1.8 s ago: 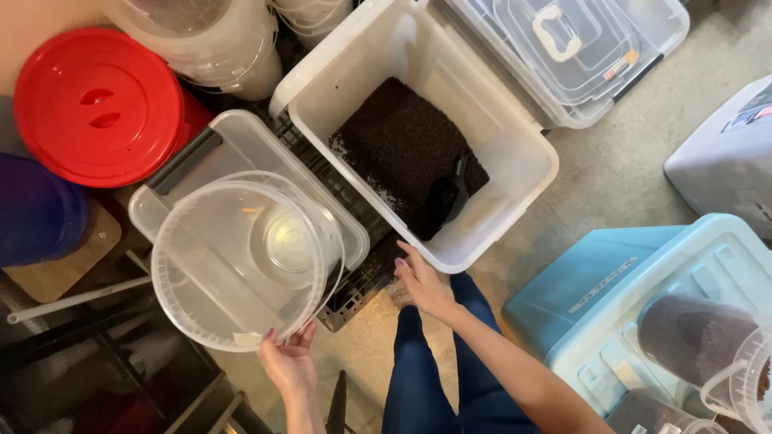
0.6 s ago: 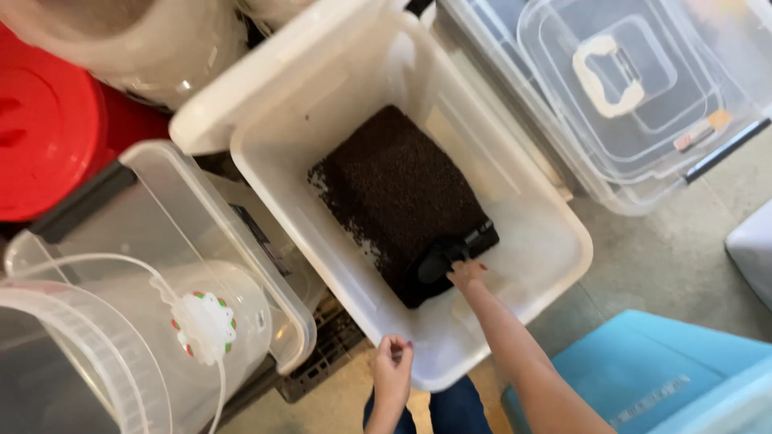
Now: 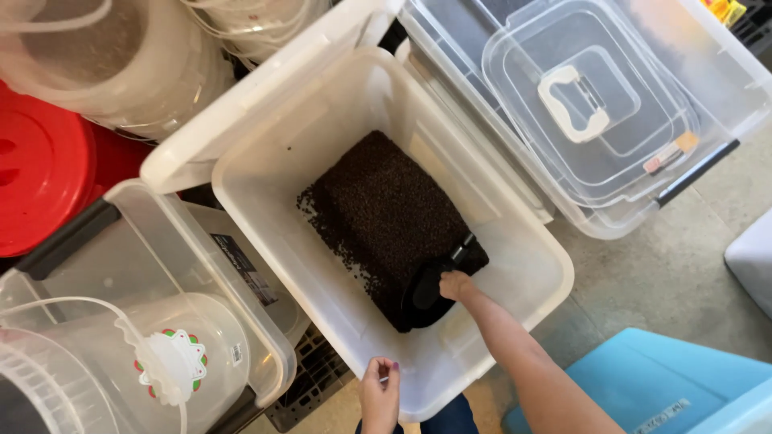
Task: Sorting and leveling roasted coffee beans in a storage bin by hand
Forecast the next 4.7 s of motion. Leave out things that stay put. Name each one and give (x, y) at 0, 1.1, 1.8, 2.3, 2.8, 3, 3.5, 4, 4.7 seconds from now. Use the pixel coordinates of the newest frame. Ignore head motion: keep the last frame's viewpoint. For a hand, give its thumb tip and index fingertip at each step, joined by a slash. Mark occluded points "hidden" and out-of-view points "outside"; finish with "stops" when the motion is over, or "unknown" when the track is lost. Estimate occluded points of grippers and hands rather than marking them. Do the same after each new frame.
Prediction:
black plastic scoop: (437, 280) (406, 289) (378, 349) (360, 340) (561, 164) (611, 122) (617, 104) (609, 128) (609, 128)
left hand: (395, 365)/(397, 369) (400, 329)/(382, 325) (341, 365)/(367, 367) (313, 373)/(359, 346) (401, 369)/(399, 353) (411, 366)/(407, 346) (407, 347)/(404, 327) (390, 356)/(387, 333) (373, 329)/(376, 322)
right hand: (454, 289)/(453, 294) (428, 252)/(426, 270) (414, 316)/(395, 340) (393, 399)/(403, 372) (581, 265)/(609, 234) (612, 196)/(644, 180) (596, 188)/(637, 165) (505, 320)/(526, 298) (453, 245)/(466, 245)

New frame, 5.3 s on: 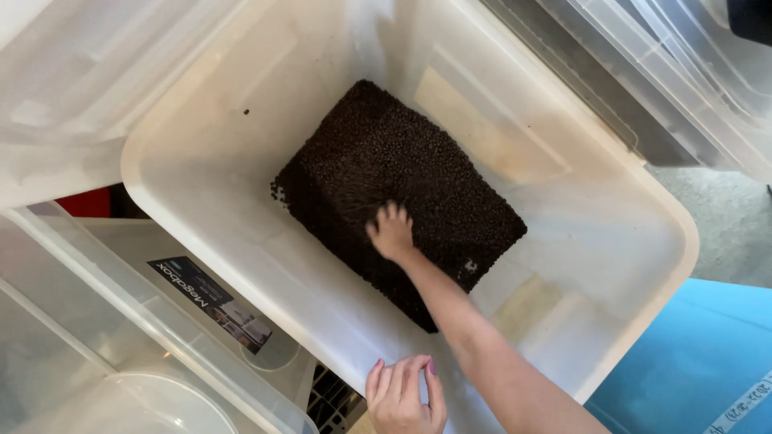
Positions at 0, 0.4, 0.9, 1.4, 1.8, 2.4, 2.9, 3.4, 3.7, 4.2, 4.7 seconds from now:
left hand: (425, 363)/(428, 359) (425, 363)/(430, 361) (422, 360)/(428, 359) (414, 364)/(420, 360) (429, 362)/(426, 352) outside outside/(454, 428) outside/(446, 418) outside/(454, 422) (447, 432)/(452, 422) outside
right hand: (368, 223)/(379, 213) (442, 294)/(412, 287) (455, 261)/(470, 241) (381, 226)/(386, 232) (449, 306)/(440, 295) (510, 409)/(504, 381) (503, 420)/(498, 396) (487, 417)/(484, 391) (480, 412)/(477, 392) (502, 414)/(485, 399) (498, 428)/(483, 407)

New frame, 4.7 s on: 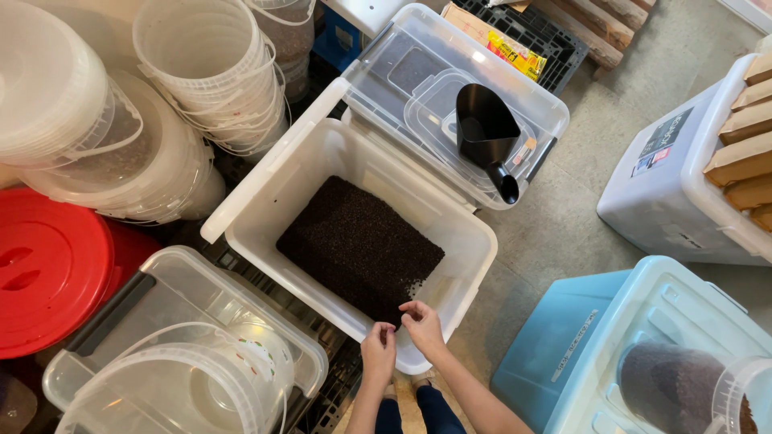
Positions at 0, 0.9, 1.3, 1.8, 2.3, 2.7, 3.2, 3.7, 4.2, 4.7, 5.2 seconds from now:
left hand: (390, 328)/(395, 329) (400, 341)/(402, 335) (401, 340)/(403, 332) (394, 329)/(398, 331) (398, 327)/(402, 332) (400, 324)/(404, 327) (402, 328)/(404, 324) (407, 331)/(409, 324) (399, 331)/(403, 323) (384, 314)/(384, 315) (384, 318)/(384, 318)

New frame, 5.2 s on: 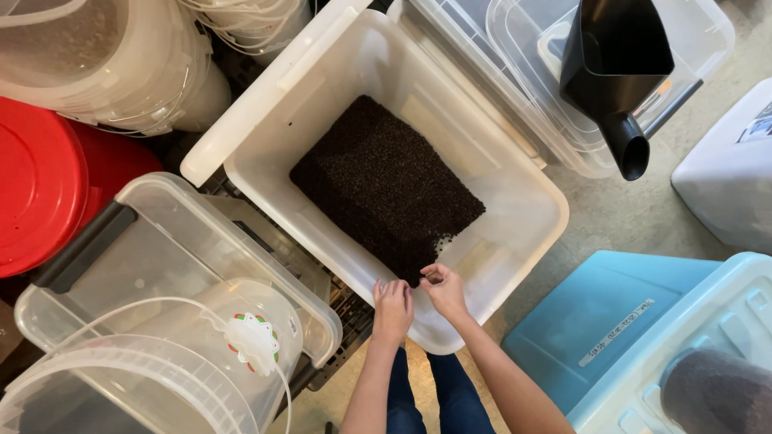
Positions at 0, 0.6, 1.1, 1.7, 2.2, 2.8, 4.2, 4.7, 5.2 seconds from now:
left hand: (409, 289)/(409, 289) (390, 282)/(391, 280) (397, 278)/(396, 276) (390, 276)/(393, 277) (386, 273)/(390, 278) (389, 275)/(390, 277) (383, 283)/(383, 285) (388, 284)/(389, 282) (393, 284)/(390, 276)
right hand: (420, 282)/(419, 272) (446, 307)/(430, 298) (428, 261)/(429, 253) (424, 166)/(437, 169) (353, 208)/(349, 197) (432, 210)/(432, 194) (409, 277)/(407, 270) (435, 295)/(432, 286) (443, 306)/(444, 307)

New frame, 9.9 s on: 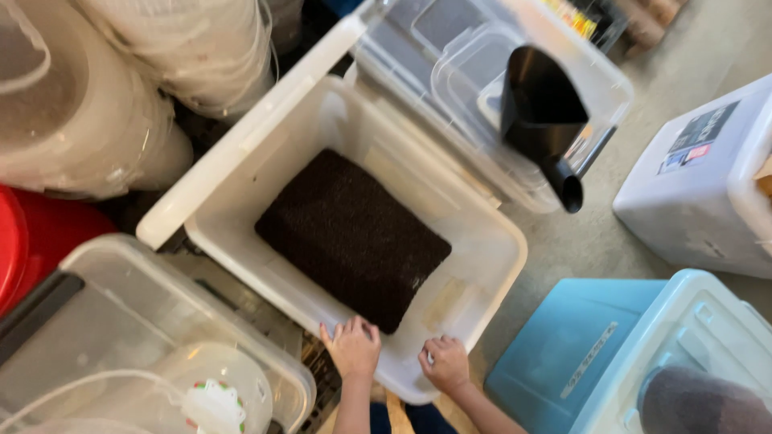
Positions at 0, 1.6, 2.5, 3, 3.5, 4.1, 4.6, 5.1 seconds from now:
right hand: (423, 350)/(427, 354) (321, 273)/(315, 261) (390, 288)/(399, 277) (355, 280)/(362, 283) (400, 226)/(413, 219) (329, 158)/(336, 151) (286, 244)/(286, 233) (370, 273)/(350, 275)

